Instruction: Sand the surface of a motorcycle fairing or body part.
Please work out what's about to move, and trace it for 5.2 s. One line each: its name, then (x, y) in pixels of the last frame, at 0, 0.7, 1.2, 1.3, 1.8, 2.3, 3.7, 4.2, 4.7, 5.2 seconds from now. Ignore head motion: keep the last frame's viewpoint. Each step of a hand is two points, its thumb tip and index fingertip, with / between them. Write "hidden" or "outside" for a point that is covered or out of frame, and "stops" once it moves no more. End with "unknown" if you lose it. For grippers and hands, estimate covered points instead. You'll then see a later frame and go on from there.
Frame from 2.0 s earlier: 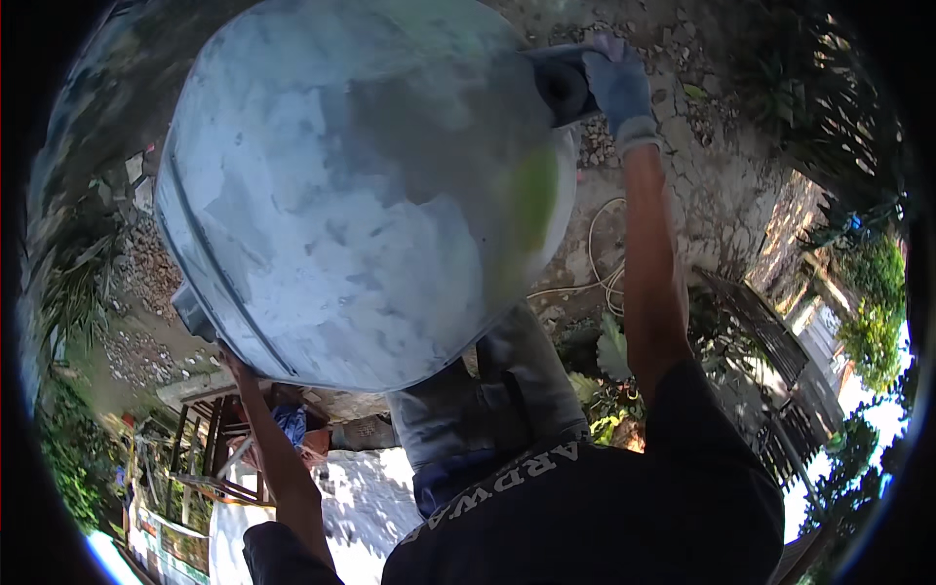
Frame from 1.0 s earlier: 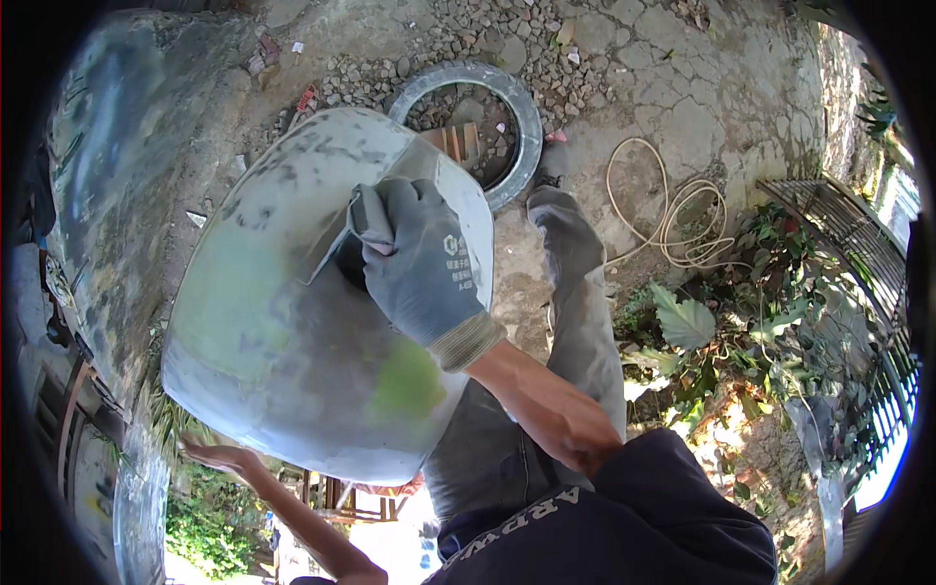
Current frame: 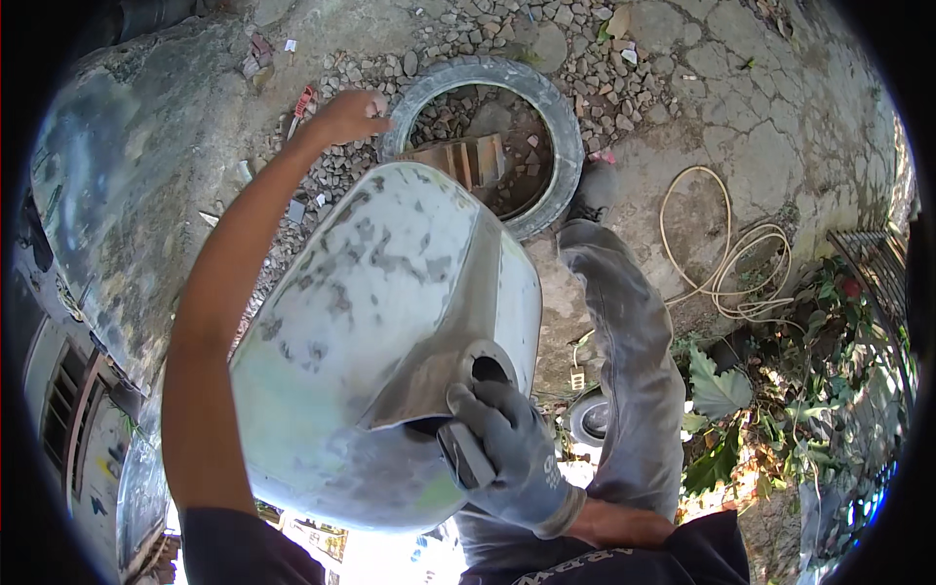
grey metal scooter body shell: (373, 344) (405, 315) (407, 338) (404, 342) (388, 348) (339, 314) (358, 320) (342, 377) (361, 378) (361, 378)
reddish sandpaper on sanding block: (465, 455) (508, 458) (527, 475) (525, 473) (536, 457) (493, 367) (508, 184) (581, 94) (499, 321) (399, 414)
ridged terracotta roof tile: (461, 161) (466, 159) (454, 127) (448, 128) (366, 89) (303, 119) (293, 131) stops
left hand: (399, 127)/(385, 114) (435, 147)/(428, 149) (428, 107)/(423, 121) (422, 107)/(415, 120) (332, 82)/(323, 80) (282, 106)/(281, 116) (224, 315)/(186, 296) (361, 409)/(322, 406) (379, 412)/(340, 409) (450, 438)/(405, 422)
right hand: (447, 441)/(455, 392) (482, 447)/(487, 391) (505, 447)/(503, 413) (506, 451)/(504, 415) (510, 441)/(507, 400) (470, 357)/(462, 308) (489, 185)/(493, 181) (547, 116)/(546, 104) (425, 292)/(445, 284) (330, 413)/(364, 372)

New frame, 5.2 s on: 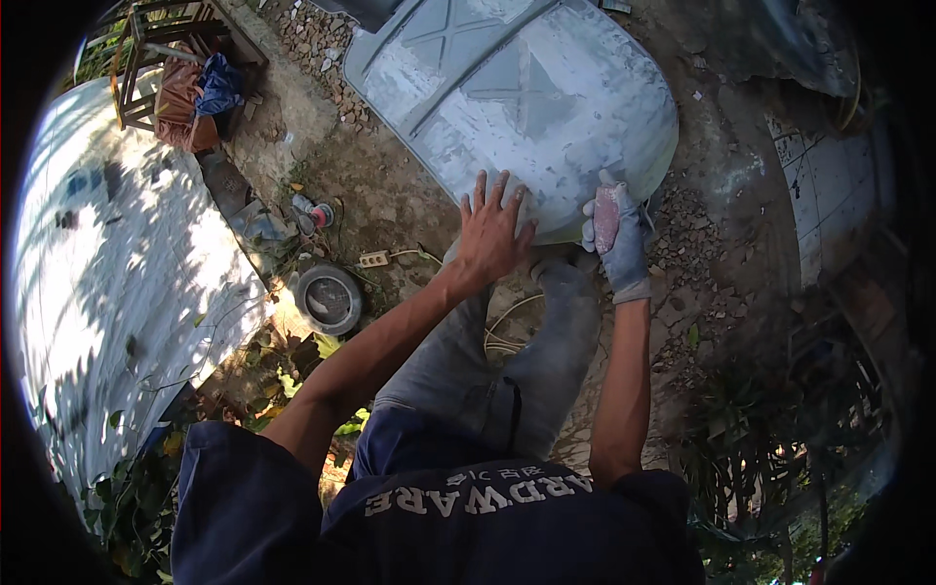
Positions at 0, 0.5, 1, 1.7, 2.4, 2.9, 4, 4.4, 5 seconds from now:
reddish sandpaper on sanding block: (605, 219) (606, 255) (642, 290) (586, 250) (608, 248) (668, 239) (653, 253) (636, 255) (633, 251)
left hand: (531, 226)/(525, 180) (598, 245)/(585, 220) (630, 280)/(622, 268) (572, 255)/(559, 248) (589, 245)/(596, 235) (665, 248)/(657, 253) (637, 257)/(626, 248) (602, 264)/(608, 250) (610, 259)/(606, 246)
right hand: (627, 186)/(599, 175) (633, 213)/(592, 228) (646, 289)/(628, 279) (605, 254)/(606, 232) (618, 252)/(615, 223) (679, 226)/(673, 211) (658, 223)/(667, 227) (642, 237)/(654, 238) (646, 233)/(649, 227)

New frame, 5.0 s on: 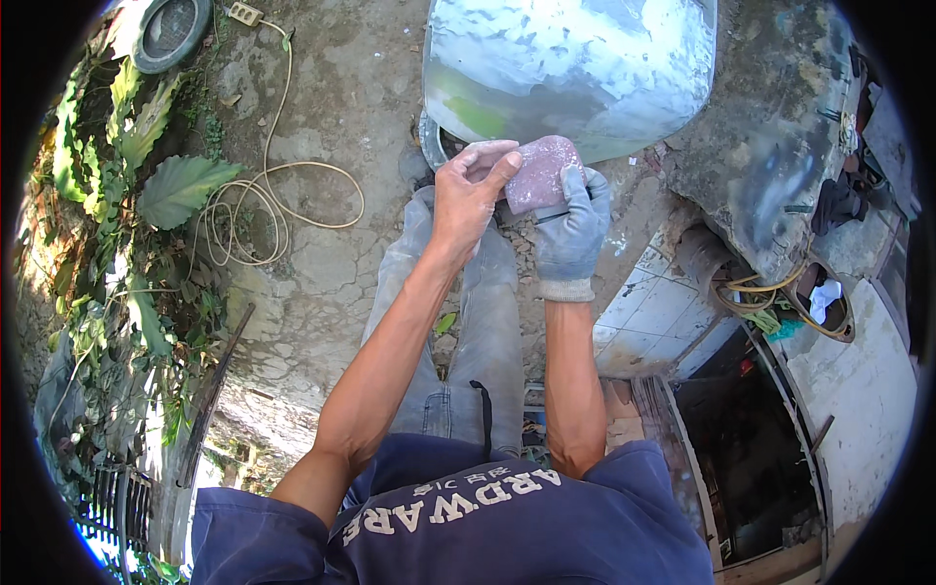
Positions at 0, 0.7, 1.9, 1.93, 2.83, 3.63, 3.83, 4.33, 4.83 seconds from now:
grey metal scooter body shell: (570, 66) (570, 66) (563, 61) (562, 63) (563, 51) (558, 68) (554, 60) (564, 44) (556, 44)
reddish sandpaper on sanding block: (541, 174) (536, 190) (561, 47) (560, 30) (554, 84) (563, 59) (549, 70) (543, 36) (544, 21)
left hand: (520, 157)/(514, 147) (527, 168)/(525, 160) outside outside outside outside outside outside outside
right hand: (573, 170)/(575, 170) (569, 187)/(527, 165) (548, 71)/(551, 44) (547, 54)/(549, 25) (538, 78)/(545, 60) (537, 59)/(544, 40) (538, 75)/(539, 56) (543, 63)/(528, 36) (537, 53)/(528, 22)

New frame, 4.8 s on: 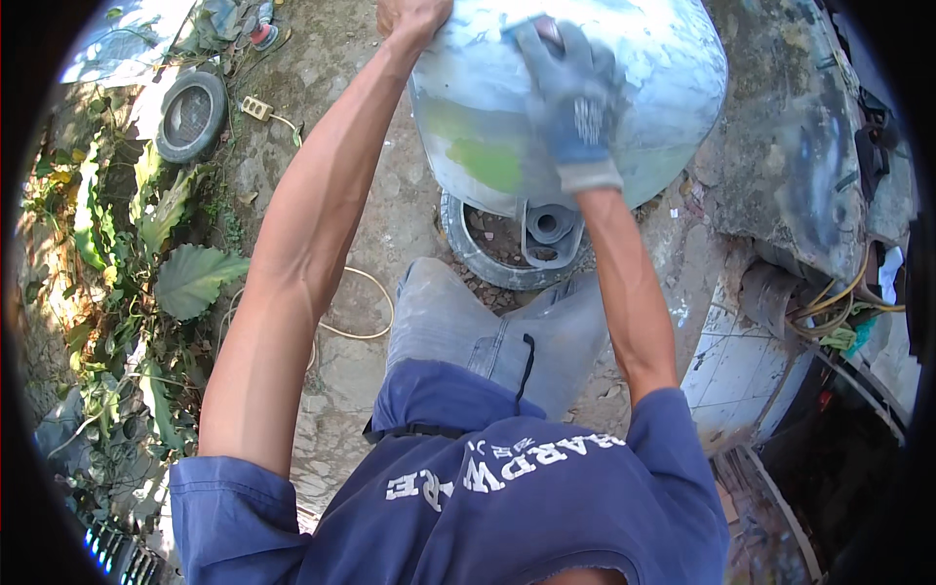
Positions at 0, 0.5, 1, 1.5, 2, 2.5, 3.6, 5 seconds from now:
grey metal scooter body shell: (563, 85) (570, 84) (570, 64) (568, 80) (569, 87) (565, 28) (565, 46) (546, 76)
reddish sandpaper on sanding block: (538, 34) (557, 50) (572, 83) (566, 86) (565, 34) (542, 114) (571, 46) (543, 107)
left hand: outside/(417, 0) outside outside/(444, 3) outside/(435, 6) outside/(448, 1) outside/(448, 9) (434, 0)/(445, 26) outside/(428, 24)
right hand: (542, 75)/(521, 38) (543, 94)/(536, 58) (566, 93)/(566, 66) (548, 116)/(540, 74) (554, 76)/(549, 41) (527, 130)/(528, 87) (546, 79)/(550, 53) (537, 115)/(540, 79)

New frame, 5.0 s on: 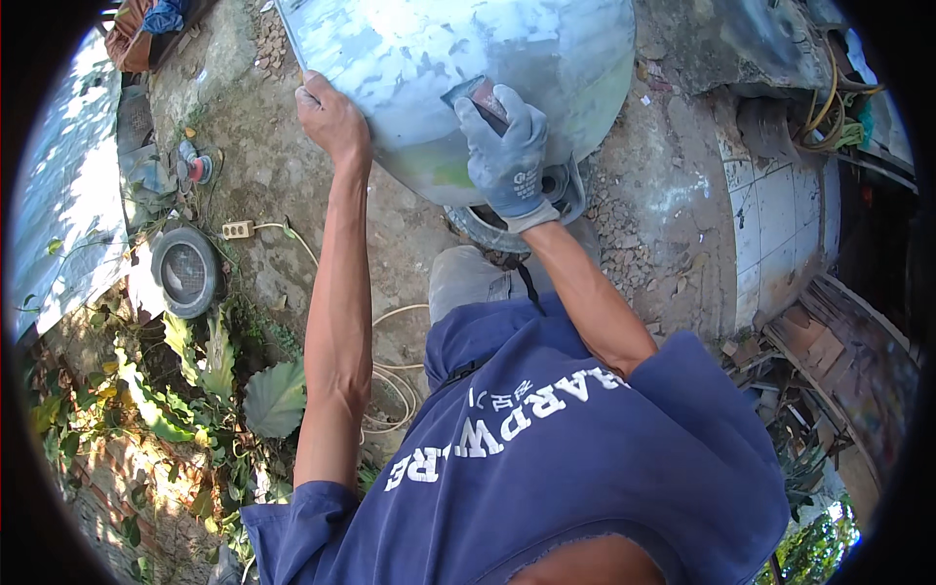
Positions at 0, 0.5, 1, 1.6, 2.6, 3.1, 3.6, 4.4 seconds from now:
grey metal scooter body shell: (461, 66) (463, 61) (452, 51) (453, 44) (449, 45) (451, 46) (451, 48) (462, 57)
reddish sandpaper on sanding block: (477, 99) outside (463, 45) (571, 90) (566, 64) (554, 52) (541, 40) (538, 23)
left hand: (308, 68)/(334, 87) (306, 73)/(333, 87) (295, 80)/(323, 90) (283, 84)/(298, 96) (289, 86)/(308, 106) (302, 77)/(324, 98) (308, 78)/(325, 99) (314, 74)/(333, 96)
right hand: (476, 107)/(458, 79) (493, 48)/(475, 25) (487, 62)/(482, 32) (571, 81)/(582, 65) (572, 68)/(575, 50) (572, 20)/outside (554, 65)/(539, 24) (531, 59)/(532, 33)

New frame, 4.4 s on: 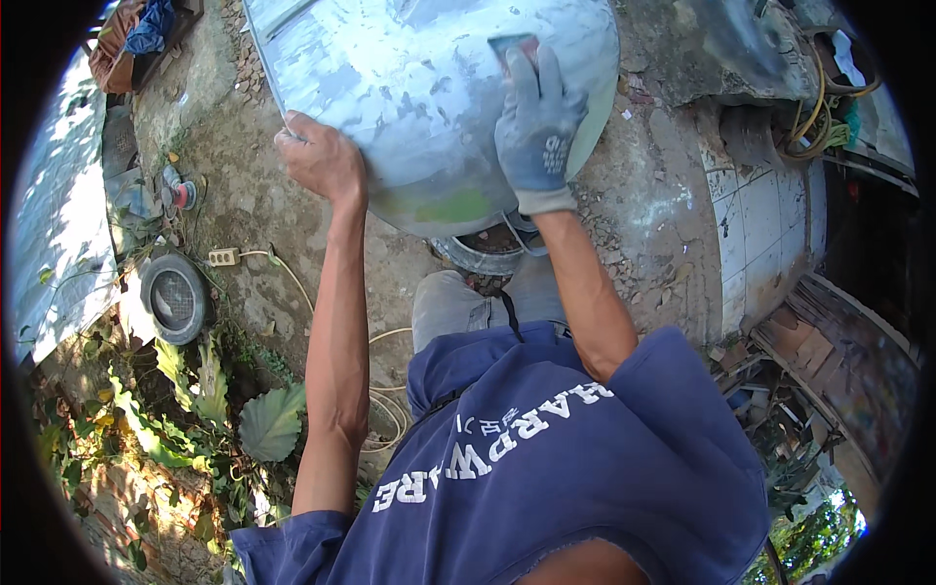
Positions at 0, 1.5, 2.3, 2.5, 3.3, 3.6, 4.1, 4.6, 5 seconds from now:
reddish sandpaper on sanding block: (516, 53) (512, 67) (549, 3) (495, 74) (556, 8) (517, 4) (494, 15) (487, 57) (506, 18)
right hand: (509, 91)/(510, 64) (511, 92)/(522, 66) (536, 55)/(534, 18) (520, 83)/(516, 54) (538, 39)/(531, 28) (499, 51)/(496, 40) (483, 52)/(474, 35) (480, 61)/(474, 46) (501, 75)/(489, 53)

